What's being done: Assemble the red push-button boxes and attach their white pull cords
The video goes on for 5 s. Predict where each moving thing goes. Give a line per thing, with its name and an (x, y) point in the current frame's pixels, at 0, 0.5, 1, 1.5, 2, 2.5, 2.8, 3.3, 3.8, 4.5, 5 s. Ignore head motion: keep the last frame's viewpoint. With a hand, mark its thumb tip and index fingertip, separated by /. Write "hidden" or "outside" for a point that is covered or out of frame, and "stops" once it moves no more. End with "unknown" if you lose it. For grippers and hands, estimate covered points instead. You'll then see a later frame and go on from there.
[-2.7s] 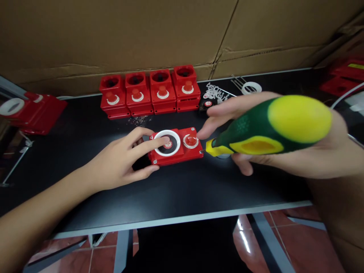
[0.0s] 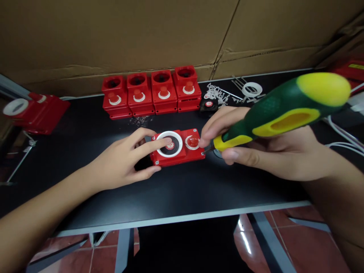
green and yellow screwdriver: (264, 121) (265, 130) (258, 117) (263, 112) (267, 117) (262, 111) (264, 113) (268, 116) (267, 121) (261, 119) (259, 114)
red push-button box with white ring: (178, 147) (178, 147) (178, 147) (178, 147) (178, 148) (178, 148) (178, 147) (178, 147) (178, 147) (179, 148) (179, 161)
left hand: (156, 163)/(168, 143) (156, 163)/(168, 143) (155, 162)/(168, 143) (159, 166)/(159, 142) (158, 167)/(160, 143) (158, 166)/(160, 143) (158, 166)/(160, 143) (158, 166)/(160, 142) (159, 168)/(158, 141) (160, 168)/(159, 143) (165, 186)/(164, 163)
right hand: (215, 160)/(205, 153) (209, 169)/(218, 144) (218, 162)/(210, 151) (210, 160)/(211, 139) (216, 165)/(211, 147) (222, 152)/(210, 139) (222, 156)/(219, 150) (216, 166)/(223, 139) (215, 161)/(227, 148) (206, 165)/(228, 130) (203, 157)/(222, 135)

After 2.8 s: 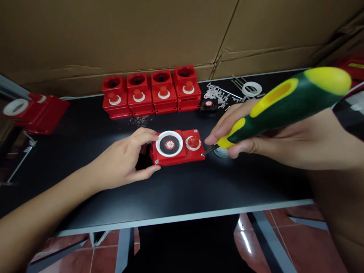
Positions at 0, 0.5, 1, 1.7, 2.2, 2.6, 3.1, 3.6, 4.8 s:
green and yellow screwdriver: (264, 112) (268, 116) (266, 120) (260, 119) (259, 113) (255, 107) (259, 90) (216, 119) (183, 141)
red push-button box with white ring: (178, 147) (178, 147) (179, 146) (179, 148) (180, 160) (185, 168) (183, 163) (166, 152) (153, 153)
left hand: (158, 166)/(160, 142) (158, 166)/(160, 142) (159, 168)/(159, 140) (160, 168)/(159, 142) (165, 185)/(164, 163) (163, 186)/(176, 177) (157, 174)/(182, 165) (161, 166)/(162, 158) (162, 169)/(156, 159)
right hand: (223, 156)/(219, 149) (216, 165)/(223, 138) (215, 160)/(227, 147) (206, 165)/(228, 130) (203, 157)/(223, 135) (204, 150)/(219, 123) (218, 128)/(226, 108) (202, 126)/(197, 122) (241, 88)/(239, 90)

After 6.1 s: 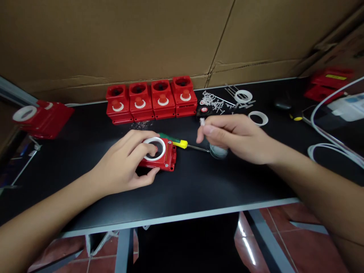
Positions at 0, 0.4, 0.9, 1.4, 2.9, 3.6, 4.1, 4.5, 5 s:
red push-button box with white ring: (152, 153) (147, 152) (143, 149) stops
white pull cord: (202, 122) (195, 138) (191, 149) (187, 160) (183, 162) stops
left hand: (156, 164)/(153, 157) (146, 159)/(150, 155) (157, 198)/(175, 196) (156, 190)/(167, 192) (155, 175)/(158, 182) stops
right hand: (199, 127)/(199, 146) (194, 144)/(194, 156) (178, 193)/(187, 201) (229, 92)/(223, 103) (220, 105)/(224, 110) (231, 107)/(227, 108) (227, 107)/(225, 112) (231, 109)/(225, 111) (232, 111)/(226, 114)

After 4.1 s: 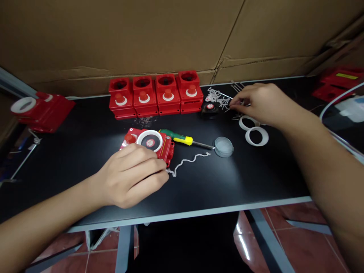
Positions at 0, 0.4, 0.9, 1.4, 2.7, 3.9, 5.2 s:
white pull cord: (188, 161) (188, 161) (188, 160) (187, 159) (173, 163) (173, 169) (174, 168)
small metal screw: hidden hidden hidden hidden (184, 156) (177, 172) (176, 173)
left hand: (161, 172)/(164, 178) (161, 173)/(163, 178) (160, 172)/(162, 177) (161, 170)/(161, 175) (159, 159)/(161, 159) (171, 171)/(161, 181) (173, 174)/(171, 180)
right hand: (232, 105)/(229, 109) (236, 106)/(230, 109) (237, 109)/(231, 112) (237, 110)/(234, 113) (177, 168)/(187, 159) (174, 179)/(178, 176) (173, 180)/(172, 163)

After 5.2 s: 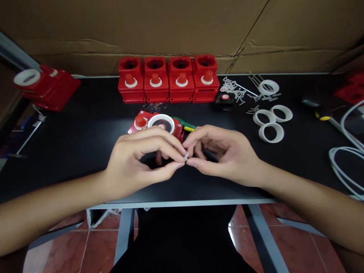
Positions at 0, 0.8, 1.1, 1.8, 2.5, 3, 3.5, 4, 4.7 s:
white pull cord: (186, 155) (185, 161) (178, 174) (180, 176) (182, 178) (187, 166) (183, 154) stops
small metal screw: (187, 161) (188, 164) hidden hidden hidden hidden hidden hidden (195, 159)
left hand: (184, 162)/(182, 166) (185, 168)/(187, 171) (183, 165)/(184, 171) (173, 173)/(179, 180) (178, 174)/(180, 180) (181, 166)/(181, 167) (185, 159)/(181, 157) (174, 148)/(182, 147) (177, 154)/(178, 157)
right hand: (184, 167)/(184, 150) (183, 169)/(189, 168) (180, 178)/(187, 172) (187, 177)/(188, 176) (184, 176)/(185, 174) (181, 175)/(179, 174) (187, 168)/(183, 170) (187, 169)/(188, 169) (190, 169)/(195, 164)

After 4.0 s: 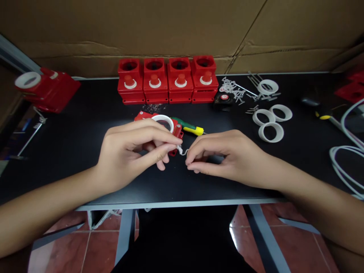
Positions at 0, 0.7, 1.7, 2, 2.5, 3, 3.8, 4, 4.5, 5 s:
small metal screw: hidden (195, 159) (200, 150) (198, 145) (195, 155) (189, 166) (188, 169) (189, 171) hidden hidden
left hand: (173, 149)/(181, 147) (176, 155)/(177, 157) (177, 154)/(179, 158) (177, 155)/(179, 158) (177, 157)/(180, 159) (178, 162)/(183, 167) (181, 165)/(188, 174) (181, 171)/(189, 180) (182, 171)/(189, 181) (178, 162)/(185, 170)
right hand: (187, 170)/(188, 170) (189, 169)/(194, 165) (191, 155)/(182, 158) (190, 151)/(180, 153) (188, 163)/(186, 165) (183, 175)/(188, 171) (183, 179)/(184, 175) (185, 182)/(186, 183) (181, 187)/(186, 179) (180, 170)/(184, 168)

